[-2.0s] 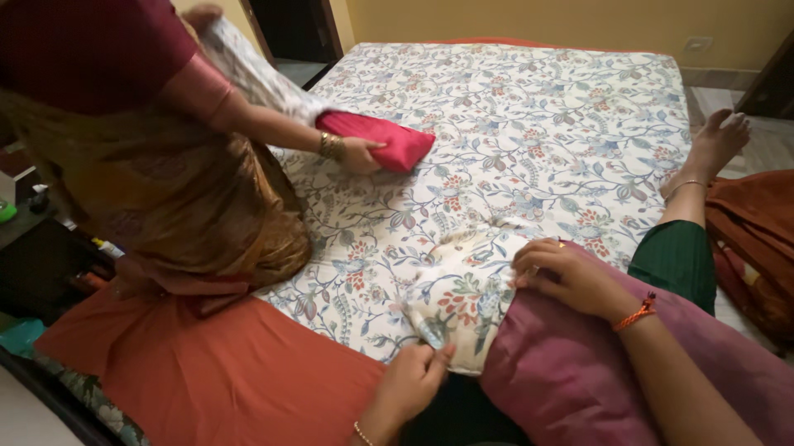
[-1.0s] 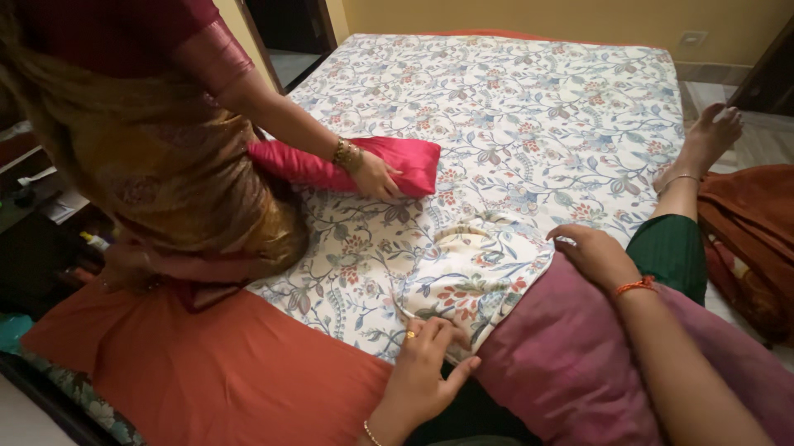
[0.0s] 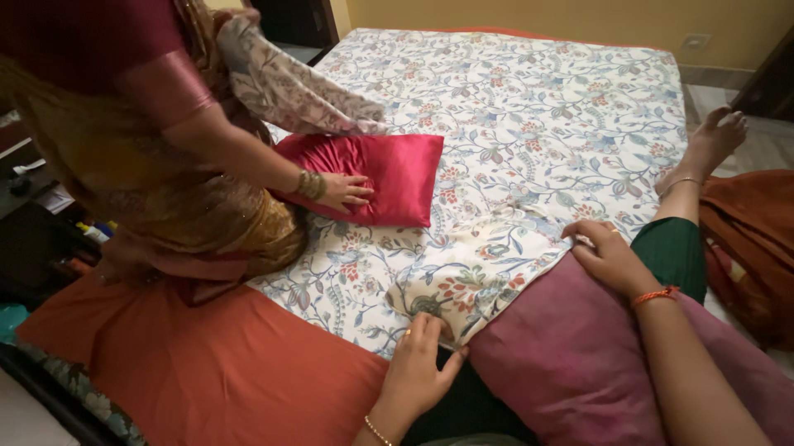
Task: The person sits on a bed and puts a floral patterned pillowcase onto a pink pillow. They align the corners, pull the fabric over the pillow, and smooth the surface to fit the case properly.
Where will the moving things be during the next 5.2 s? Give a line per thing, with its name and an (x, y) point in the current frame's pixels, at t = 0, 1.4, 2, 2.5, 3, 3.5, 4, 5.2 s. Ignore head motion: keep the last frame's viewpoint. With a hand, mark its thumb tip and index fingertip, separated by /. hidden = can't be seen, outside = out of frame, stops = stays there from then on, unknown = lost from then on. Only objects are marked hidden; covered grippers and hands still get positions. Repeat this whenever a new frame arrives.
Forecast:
floral pillowcase: (478, 273) (480, 275) (484, 273) (494, 220) (489, 233) (489, 230) (501, 231) (499, 232)
mauve pink pillow: (583, 353) (585, 343) (591, 345) (576, 330) (572, 336) (566, 335) (566, 341) (582, 343)
left hand: (464, 353)/(444, 333) (486, 377)/(475, 380) (479, 350)/(461, 335) (471, 260)/(460, 252) (459, 287)/(451, 272) (462, 283)/(449, 262) (467, 288)/(458, 287) (454, 286)/(436, 271)
right hand: (575, 247)/(564, 235) (577, 247)/(562, 235) (568, 246)/(559, 245) (596, 249)/(587, 253) (602, 251)/(603, 247) (564, 236)/(561, 227) (575, 235)/(585, 251) (497, 283)/(487, 273)

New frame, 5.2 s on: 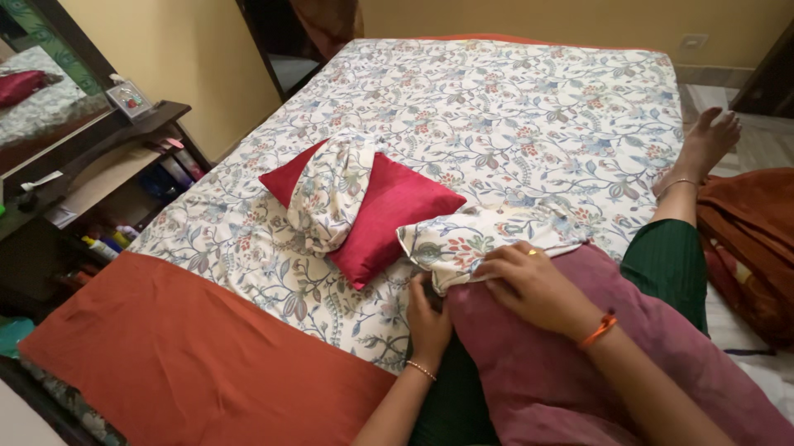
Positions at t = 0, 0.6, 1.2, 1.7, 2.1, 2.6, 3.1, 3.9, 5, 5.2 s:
floral pillowcase: (494, 235) (489, 240) (491, 232) (511, 216) (499, 222) (498, 234) (501, 229) (522, 214) (542, 225) (552, 223)
mauve pink pillow: (577, 347) (570, 350) (574, 348) (562, 342) (545, 337) (553, 345) (545, 339) (553, 323) (573, 337) (576, 340)
left hand: (450, 289)/(432, 275) (443, 304)/(439, 282) (487, 277)/(461, 255) (469, 242)/(462, 233) (444, 260)/(448, 235) (445, 284)/(424, 267) (454, 283)/(441, 271) (459, 260)/(451, 241) (455, 269)/(453, 244) (466, 275)/(464, 245)
right hand: (490, 287)/(481, 277) (483, 289)/(489, 283) (494, 271)/(497, 254) (492, 238)/(494, 236) (577, 218)/(577, 214) (567, 251)/(560, 238) (586, 232)/(591, 227) (609, 233)/(622, 225) (639, 251)/(643, 231) (655, 255)/(656, 237)

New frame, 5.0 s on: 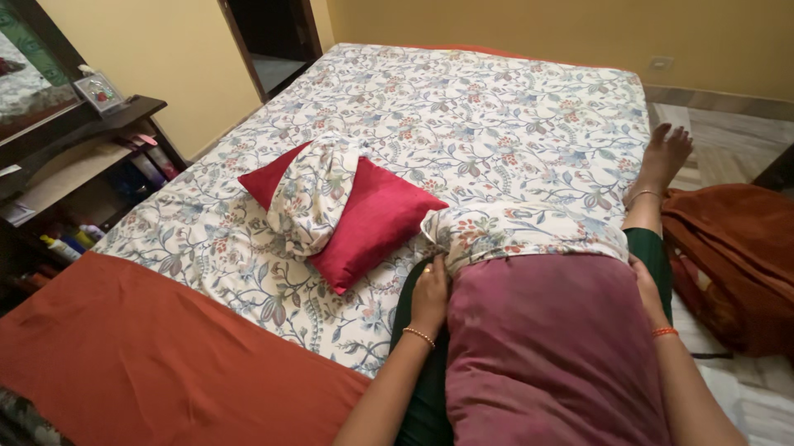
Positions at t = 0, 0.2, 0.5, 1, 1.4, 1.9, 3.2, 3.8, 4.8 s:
floral pillowcase: (524, 234) (533, 232) (539, 232) (515, 243) (517, 252) (531, 252) (516, 240) (529, 232) (531, 243)
mauve pink pillow: (552, 344) (554, 347) (561, 346) (561, 351) (557, 358) (565, 366) (544, 363) (541, 354) (534, 365)
left hand: (438, 276)/(437, 251) (449, 283)/(447, 253) (466, 292)/(448, 254) (435, 325)/(440, 285) (436, 337)/(429, 293) (531, 310)/(529, 274) (513, 273)/(510, 251) (554, 266)/(553, 245) (535, 265)/(525, 261)
right hand: (614, 261)/(618, 242) (629, 265)/(630, 248) (635, 271)/(639, 257) (633, 294)/(632, 282) (631, 309)/(634, 296) (645, 324)/(648, 312) (561, 267)/(580, 255) (567, 253)/(569, 248) (580, 262)/(574, 245)

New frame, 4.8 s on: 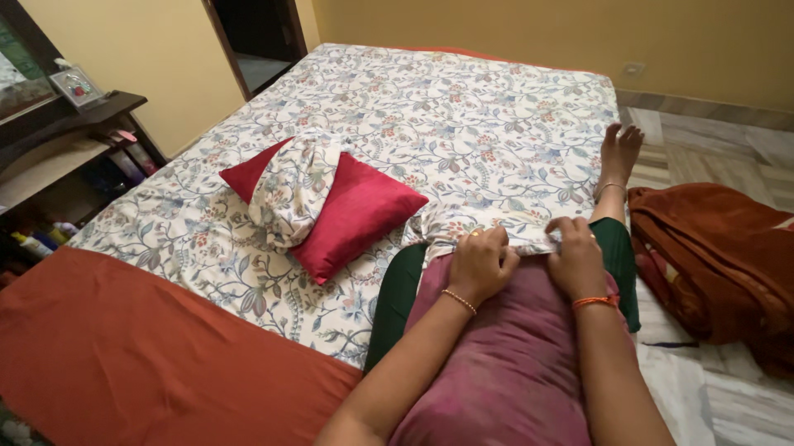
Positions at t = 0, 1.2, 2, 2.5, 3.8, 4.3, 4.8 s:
floral pillowcase: (509, 230) (528, 238) (524, 238) (518, 241) (520, 250) (508, 255) (516, 251)
mauve pink pillow: (511, 347) (528, 339) (538, 345) (529, 354) (508, 356) stops
left hand: (512, 250)/(502, 247) (496, 254)/(504, 240) (540, 289)/(542, 278) (601, 337)/(611, 303) (464, 258)/(458, 254) (465, 301)/(451, 296) (426, 280)/(428, 266)
right hand: (555, 249)/(549, 232) (625, 297)/(609, 286) (606, 280)/(598, 262) (608, 303)/(596, 303) (540, 285)/(543, 277) (533, 299)/(541, 287) (551, 290)/(560, 283)

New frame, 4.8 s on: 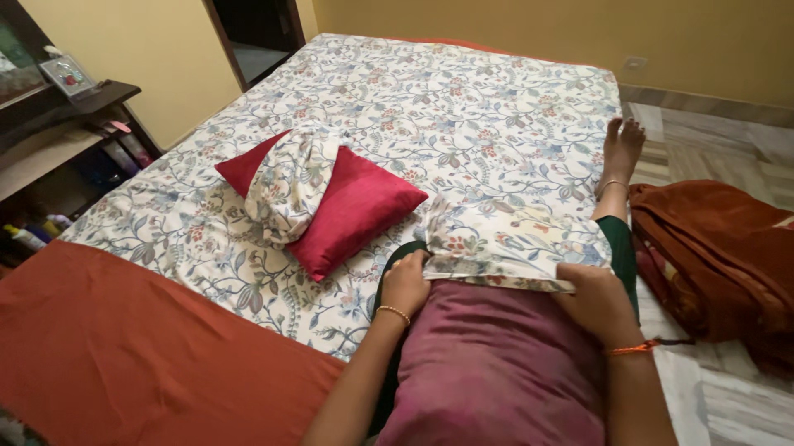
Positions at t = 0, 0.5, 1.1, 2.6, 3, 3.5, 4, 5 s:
floral pillowcase: (515, 245) (504, 242) (500, 250) (508, 248) (504, 242) (517, 253) (509, 256) (528, 264)
mauve pink pillow: (502, 353) (498, 344) (518, 351) (520, 359) (521, 352) (522, 367) (521, 360) (520, 359)
left hand: (424, 275)/(425, 260) (425, 311)/(424, 304) (422, 310)/(418, 308) (487, 287)/(477, 281) (481, 289)/(477, 286) (495, 310)/(480, 296) (500, 305)/(488, 303) (609, 391)/(626, 360)
right hand: (550, 286)/(559, 278) (527, 288)/(529, 267) (444, 341)/(439, 317) (477, 340)/(466, 330) (546, 276)/(546, 263) (518, 317)/(546, 313) (612, 280)/(611, 267) (635, 323)/(637, 302)

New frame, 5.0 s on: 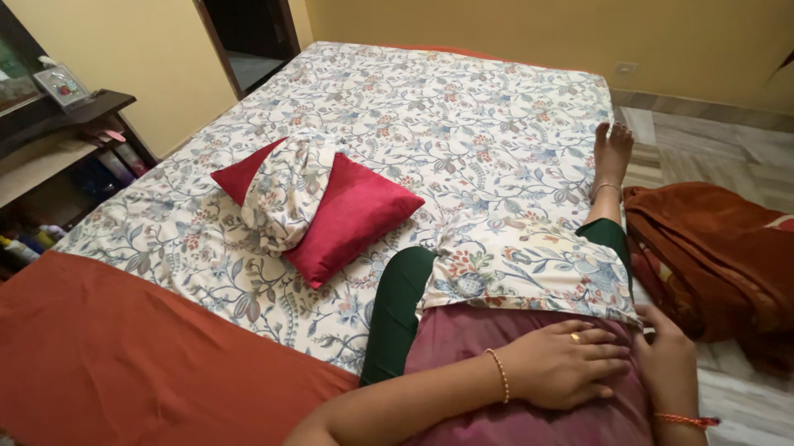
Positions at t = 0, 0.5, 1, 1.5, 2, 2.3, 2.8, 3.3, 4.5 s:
mauve pink pillow: (521, 365) (525, 374) (525, 370) (518, 372) (524, 380) (527, 383) (524, 389) (520, 381) (528, 371)
left hand: (610, 396)/(627, 364) (616, 390)/(600, 341) (611, 386)/(596, 335) (574, 366)/(561, 315) (574, 369)/(556, 337) (546, 367)/(527, 337) (536, 349)/(522, 333) (456, 312)/(452, 290) (436, 296)/(448, 294)
right hand: (636, 328)/(636, 306) (639, 347)/(637, 332) (632, 352)/(626, 331) (575, 319)/(571, 306) (540, 333)/(533, 301) (510, 308)/(509, 298) (514, 315)/(513, 308) (503, 324)/(502, 302) (456, 377)/(451, 345)

